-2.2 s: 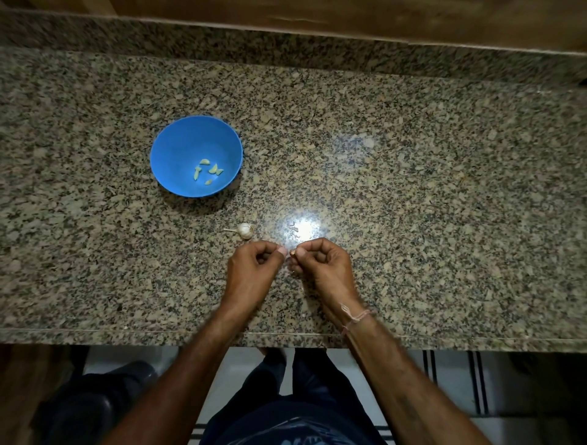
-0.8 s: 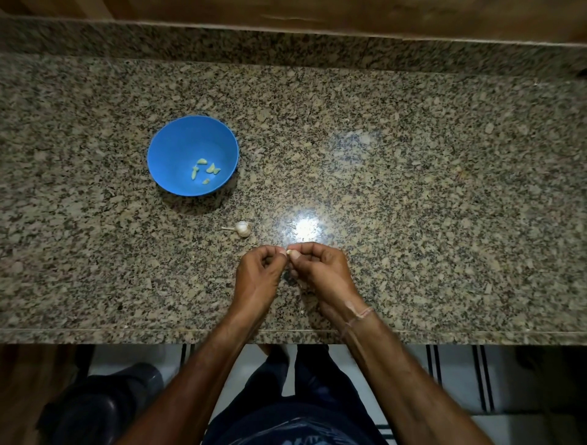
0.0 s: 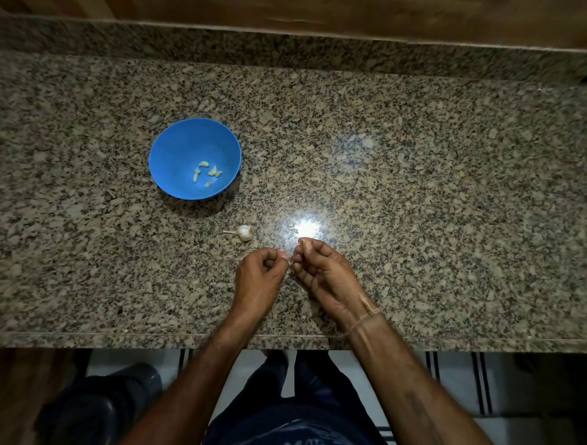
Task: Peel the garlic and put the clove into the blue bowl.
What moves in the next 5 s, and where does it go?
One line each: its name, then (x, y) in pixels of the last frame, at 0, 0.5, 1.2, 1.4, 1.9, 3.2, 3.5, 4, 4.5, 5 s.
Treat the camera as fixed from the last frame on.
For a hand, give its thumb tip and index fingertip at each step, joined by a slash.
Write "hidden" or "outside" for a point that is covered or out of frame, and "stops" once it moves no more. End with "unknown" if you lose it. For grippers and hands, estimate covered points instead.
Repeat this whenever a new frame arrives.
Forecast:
small garlic clove: (301, 241) (295, 249) (297, 247) (299, 244) (296, 251) (292, 255) (292, 256) (288, 253) stops
left hand: (284, 253)/(288, 263) (290, 248)/(290, 247) (287, 254)/(288, 254) (277, 254)/(284, 252) (284, 246)/(284, 253) (286, 253)/(286, 257) (288, 253)/(290, 258) (288, 255)/(291, 258) (278, 250)/(280, 248) (279, 251)/(283, 249)
right hand: (301, 249)/(297, 243) (295, 258)/(294, 252) (297, 255)/(295, 247) (299, 253)/(297, 246) (299, 256)/(297, 249) (293, 264)/(290, 262) (293, 258)/(296, 256) (297, 255)/(297, 251) (303, 255)/(296, 247) (289, 254)/(287, 244)

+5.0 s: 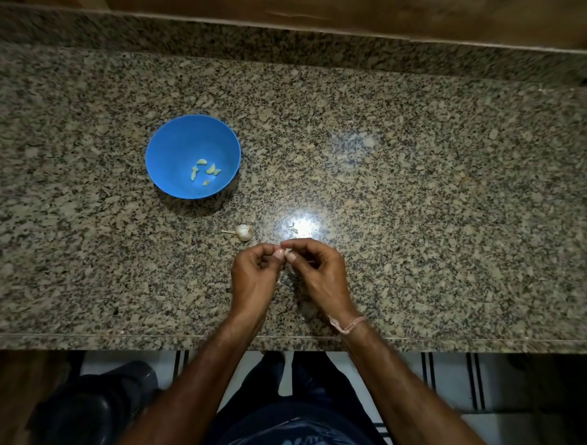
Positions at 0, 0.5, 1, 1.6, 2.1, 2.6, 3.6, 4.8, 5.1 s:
small garlic clove: (286, 252) (296, 249) (289, 252) (289, 250) (281, 246) (233, 255) (243, 261) (243, 261) hidden
bits of garlic skin: hidden hidden (297, 232) (297, 232) (297, 232) (297, 232) (297, 232) (283, 248) (279, 252)
left hand: (279, 251)/(283, 250) (282, 250)/(283, 247) (277, 247)/(283, 252) (285, 249)/(285, 246) (274, 250)/(279, 240) (231, 259)/(229, 252) (284, 262)/(289, 261) (265, 276)/(265, 277) (269, 272)/(269, 272)
right hand: (289, 254)/(287, 244) (297, 255)/(299, 246) (295, 250)/(294, 250) (293, 251)/(292, 253) (305, 246)/(304, 248) (288, 265)/(295, 242) (326, 256)/(324, 236) (295, 259)/(284, 238) (282, 258)/(281, 257)

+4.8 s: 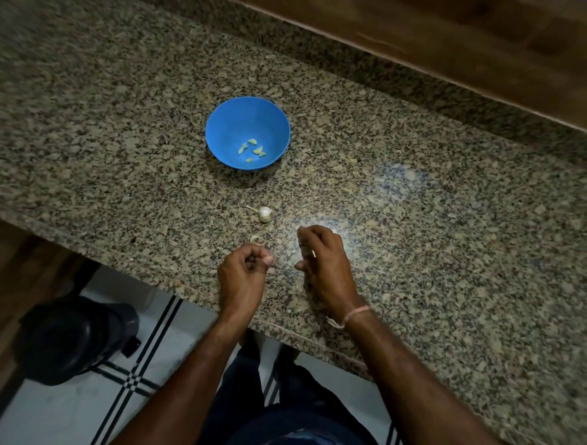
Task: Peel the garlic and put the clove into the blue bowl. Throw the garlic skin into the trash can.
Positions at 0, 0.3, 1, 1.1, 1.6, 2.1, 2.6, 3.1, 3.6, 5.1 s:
bits of garlic skin: (295, 246) (290, 249) (258, 264) (231, 269) (47, 356) (27, 363) (91, 335) hidden hidden hidden
left hand: (269, 259)/(270, 258) (274, 256)/(274, 256) (222, 282)/(222, 285) (185, 294)/(184, 300) outside outside (44, 359)/(44, 355) (31, 342)/(40, 337) outside/(5, 342) (243, 251)/(239, 237)
right hand: (302, 254)/(299, 231) (291, 249)/(290, 248) (242, 279)/(237, 282) (208, 291)/(201, 294) outside outside (44, 345)/(43, 347) (30, 341)/(35, 346) (0, 347)/(13, 352) (276, 264)/(285, 242)

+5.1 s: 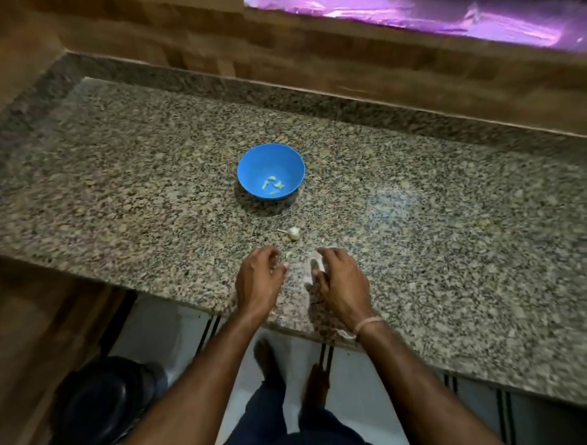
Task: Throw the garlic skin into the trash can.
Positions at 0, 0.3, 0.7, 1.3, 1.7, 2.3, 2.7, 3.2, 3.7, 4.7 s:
garlic bulb with stem: (293, 233) (293, 233) (293, 233) (299, 230) (323, 225) (331, 226) (328, 229) (330, 241) (333, 244) (305, 233)
left hand: (285, 263)/(279, 253) (283, 259)/(288, 256) (274, 182)/(272, 178) (299, 230)/(302, 221) (317, 222)/(325, 219) (333, 223)/(333, 219) (330, 228)/(329, 224) (331, 236)/(329, 238) (336, 239)/(331, 242) (326, 253)/(326, 256)
right hand: (314, 269)/(318, 250) (311, 246)/(321, 224) (307, 247)/(320, 221) (317, 245)/(322, 221) (328, 229)/(331, 217) (342, 226)/(340, 218) (335, 229)/(333, 226) (338, 235)/(335, 235) (340, 239)/(337, 242) (328, 258)/(329, 258)

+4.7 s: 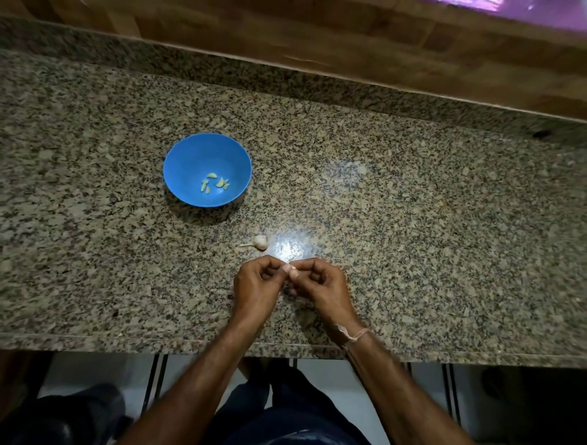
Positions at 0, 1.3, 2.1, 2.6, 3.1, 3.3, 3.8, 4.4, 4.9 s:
small garlic clove: (290, 268) hidden (292, 272) (293, 268) (291, 271) (291, 267) (302, 261) (298, 266) (301, 270)
left hand: (287, 266)/(288, 270) (274, 278)/(267, 263) (287, 276)/(292, 273) (289, 271)/(292, 267) (289, 268)/(291, 270) (290, 266)/(291, 269) (283, 274)/(284, 274) (292, 261)/(292, 258) (296, 267)/(298, 266)
right hand: (291, 273)/(292, 271) (301, 266)/(294, 272) (295, 279)/(292, 272) (296, 272)/(294, 267) (296, 273)/(295, 268) (295, 272)/(294, 268) (304, 265)/(298, 262) (298, 269)/(299, 263) (304, 270)/(301, 264)

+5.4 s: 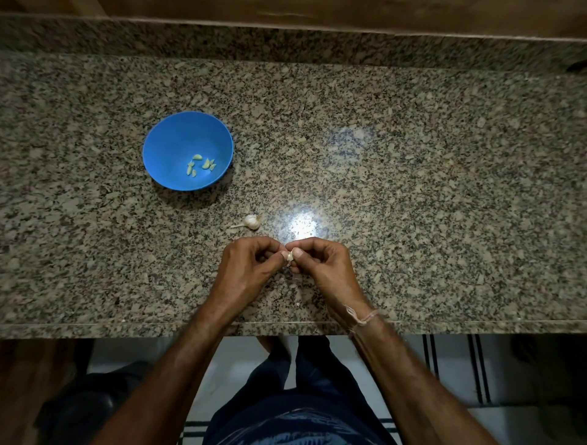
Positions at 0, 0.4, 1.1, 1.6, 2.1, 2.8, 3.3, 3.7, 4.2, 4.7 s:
small garlic clove: (290, 256) (292, 252) (296, 249) (294, 249) (304, 239) (290, 243) (288, 249) (287, 243) (289, 248) (289, 240)
left hand: (286, 252)/(287, 255) (282, 244)/(286, 248) (290, 249)/(292, 248) (287, 251)/(290, 251) (290, 257)/(291, 259) (285, 238)/(285, 251) (284, 244)/(286, 259) (284, 240)/(288, 259) (285, 241)/(284, 264) (287, 236)/(292, 257)
right hand: (294, 253)/(290, 248) (296, 254)/(291, 246) (300, 250)/(301, 245) (300, 250)/(301, 246) (306, 248)/(304, 238) (293, 244)/(293, 252) (292, 246)/(297, 258) (292, 247)/(294, 262) (290, 242)/(293, 254) (293, 236)/(295, 250)

